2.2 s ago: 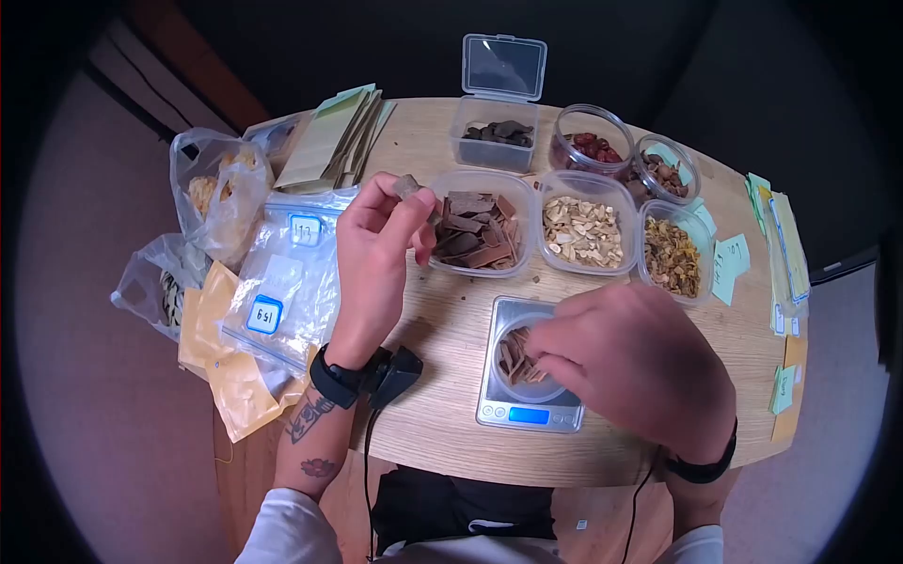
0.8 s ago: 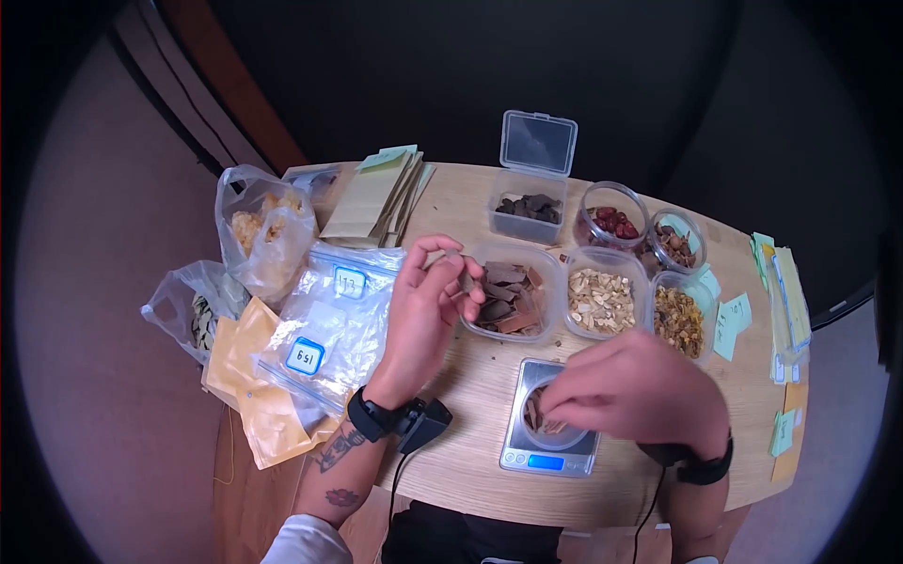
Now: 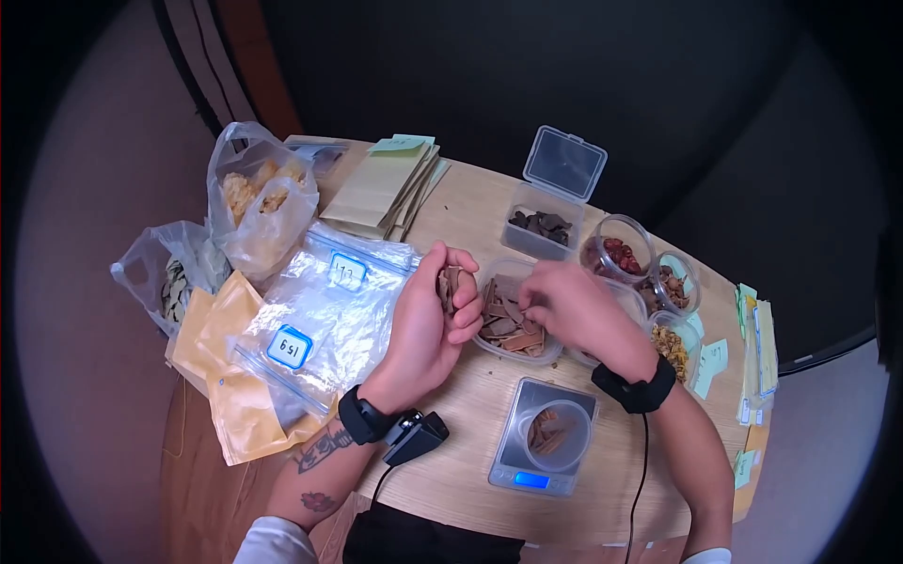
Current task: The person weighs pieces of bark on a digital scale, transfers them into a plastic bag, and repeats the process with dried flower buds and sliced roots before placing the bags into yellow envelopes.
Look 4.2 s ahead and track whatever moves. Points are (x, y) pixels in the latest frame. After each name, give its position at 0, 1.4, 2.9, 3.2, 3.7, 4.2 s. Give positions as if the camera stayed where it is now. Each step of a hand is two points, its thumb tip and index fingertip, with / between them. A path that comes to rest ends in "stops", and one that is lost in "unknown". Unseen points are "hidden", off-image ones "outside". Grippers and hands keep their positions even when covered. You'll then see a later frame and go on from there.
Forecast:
handful of brown bark pieces: (449, 288) (451, 295) (431, 296) (430, 287) (436, 281) (444, 289)
left hand: (438, 245)/(467, 264) (457, 255)/(470, 274) (422, 248)/(443, 257) (431, 255)/(447, 261) (435, 252)/(450, 270) (448, 255)/(460, 274)
right hand: (533, 311)/(531, 302) (519, 350)/(512, 342) (628, 404)/(631, 398) (626, 396)/(630, 394) (599, 433)/(609, 435) (570, 490)/(563, 466)

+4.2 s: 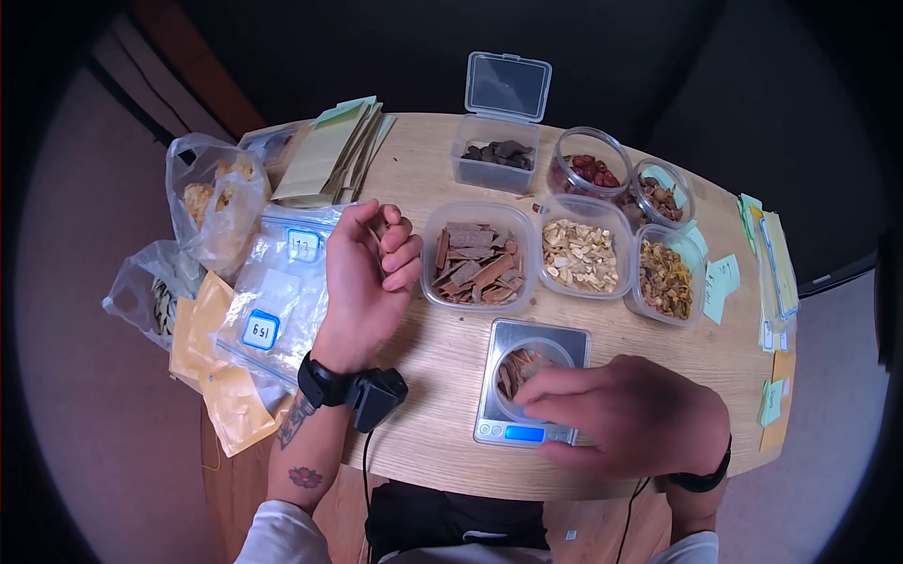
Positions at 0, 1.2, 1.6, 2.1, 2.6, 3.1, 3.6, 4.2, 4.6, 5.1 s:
handful of brown bark pieces: (378, 237) hidden (478, 330) (420, 204) (378, 227) (386, 232) (392, 231) (402, 230) (406, 231) (410, 251)
small bark chip: hidden hidden hidden hidden hidden hidden (492, 249) (532, 381) (559, 362) (594, 335)
left hand: (377, 201)/(390, 217) (471, 243)/(504, 250) (538, 342)/(532, 337) (424, 206)/(449, 223) (374, 204)/(404, 198) (380, 203)/(412, 197) (390, 208)/(419, 207) (400, 205)/(425, 214) (407, 208)/(430, 216) (413, 216)/(436, 207)
right hand: (552, 447)/(543, 418) (554, 335)/(553, 338) (572, 316)/(568, 315) (560, 230)/(554, 221) (510, 262)/(508, 250) (488, 284)/(469, 261) (502, 245)/(491, 225) (550, 371)/(570, 357) (588, 370)/(605, 349) (625, 340)/(627, 331)

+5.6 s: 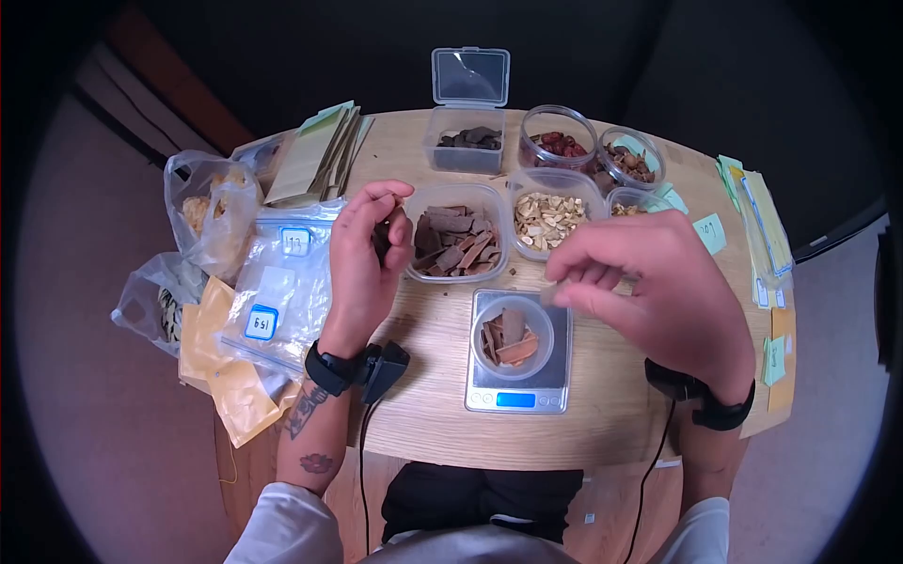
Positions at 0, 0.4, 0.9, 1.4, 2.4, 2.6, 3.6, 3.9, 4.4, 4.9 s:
handful of brown bark pieces: (382, 234) (391, 232) (401, 230) (402, 230) (398, 232) (379, 233) (367, 229) (352, 223) (379, 223) (369, 227)
small bark chip: (549, 295) (510, 348) (515, 338) (515, 338) (515, 338) (515, 338) hidden hidden hidden hidden
left hand: (384, 195)/(405, 188) (394, 200)/(416, 194) (403, 201)/(427, 198) (403, 204)/(422, 195) (394, 195)/(398, 211) (378, 192)/(383, 211) (367, 194)/(380, 198) (341, 190)/(352, 193) (351, 190)/(382, 178) (356, 197)/(372, 195)
right hand: (566, 293)/(564, 278) (546, 334)/(540, 332) (551, 307)/(554, 302) (550, 318)/(560, 318) (545, 325)/(548, 308) (547, 318)/(547, 298) (544, 285)/(553, 273) (550, 259)/(551, 251) (488, 210)/(471, 206) (484, 217)/(468, 214)

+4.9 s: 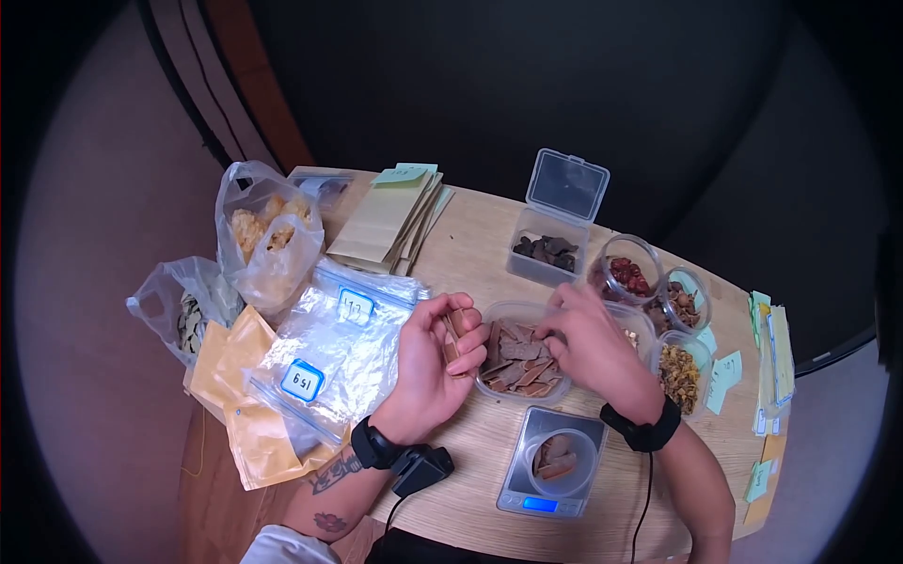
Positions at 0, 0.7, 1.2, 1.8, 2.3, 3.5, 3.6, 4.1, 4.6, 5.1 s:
left hand: (444, 295)/(464, 302) (458, 300)/(467, 310) (458, 300)/(467, 311) (462, 301)/(469, 311) stops
right hand: (555, 342)/(541, 334) (535, 355)/(534, 340) (537, 358)/(534, 337) (546, 360)/(534, 347) (549, 349)/(532, 342) (549, 340)/(548, 331) (545, 341)/(536, 333) (549, 355)/(552, 349) (545, 351)/(543, 347) (548, 359)/(544, 346)

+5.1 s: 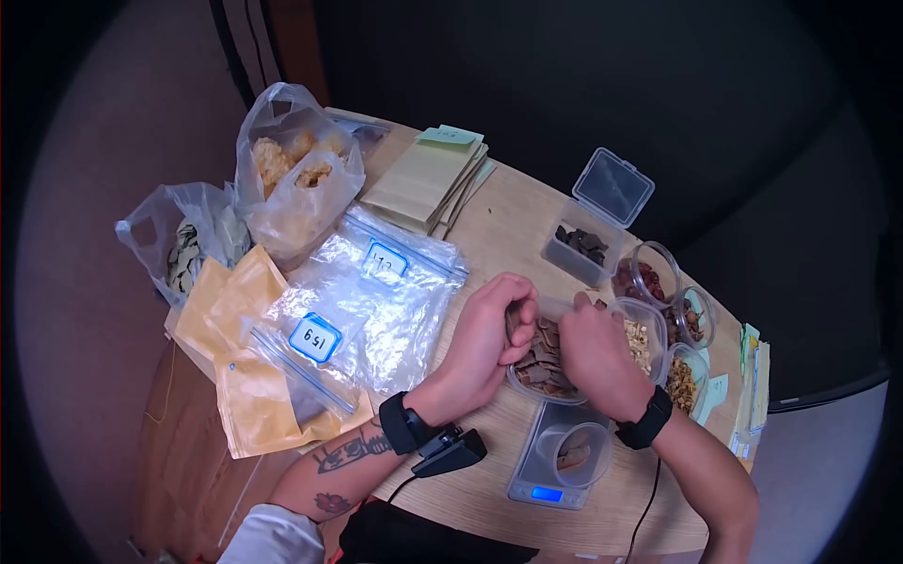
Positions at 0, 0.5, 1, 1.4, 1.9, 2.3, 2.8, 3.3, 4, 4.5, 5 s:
handful of brown bark pieces: (512, 319) (514, 318) (517, 317) (563, 359) (561, 365) (558, 354) (557, 359) (567, 381) (565, 373) stops
flat grey-brown bark piece: hidden hidden hidden hidden hidden (577, 454) (622, 432) (630, 434) (616, 474) hidden hidden
left hand: (523, 285)/(531, 294) (525, 282)/(531, 295) (528, 283)/(533, 296) (607, 366)/(605, 368) (599, 375)/(593, 374) (598, 365)/(589, 365) (595, 369)/(589, 370) (600, 396)/(594, 396) (596, 384)/(593, 385) stops
right hand: (573, 349)/(569, 336) (575, 341)/(573, 335) (575, 336)/(572, 330) (617, 353)/(615, 343) (614, 444)/(621, 438) (568, 452)/(574, 450) (621, 440)/(630, 435) (623, 443)/(638, 437) (596, 479)/(596, 467) (592, 464)/(592, 454) (591, 473)/(579, 463)

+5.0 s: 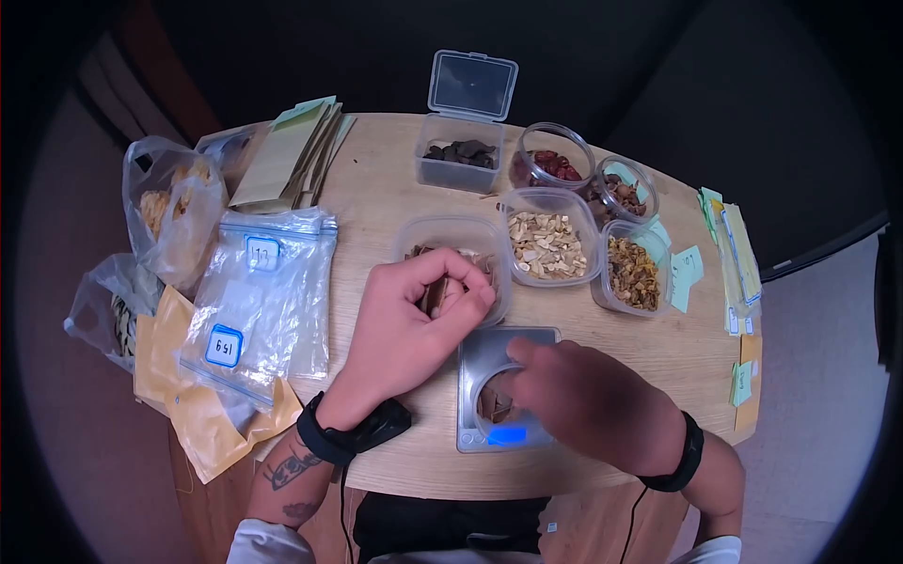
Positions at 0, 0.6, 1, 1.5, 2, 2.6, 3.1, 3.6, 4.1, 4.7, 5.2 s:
small clear plastic cup: (505, 403) (520, 398) (527, 394) (532, 394) (532, 394) (525, 401) (516, 406) stops
handful of brown bark pieces: (435, 295) (437, 300) (441, 304) (453, 312) (453, 307) (466, 338) (470, 353) (454, 371) (455, 360) (438, 312) (429, 309)
thin reddish bark strip: hidden hidden (529, 399) (539, 391) (549, 421) (565, 346) (583, 315) (589, 305) (570, 322) (547, 342) (542, 343)
left hand: (485, 293)/(478, 301) (487, 301)/(482, 305) (489, 303)/(486, 304) (499, 324)/(494, 323) (494, 318)/(490, 319) (512, 354)/(510, 349) (517, 380)/(507, 375) (509, 402)/(503, 392) (517, 384)/(505, 379) (434, 278)/(466, 274) (423, 258)/(471, 234)
right hand: (534, 404)/(513, 396) (551, 393)/(542, 389) (547, 388)/(547, 381) (562, 378)/(561, 375) (563, 402)/(561, 397) (567, 355)/(586, 345) (578, 326)/(561, 301) (582, 317)/(570, 298) (572, 325)/(566, 304) (554, 340)/(551, 330) (556, 342)/(557, 329)

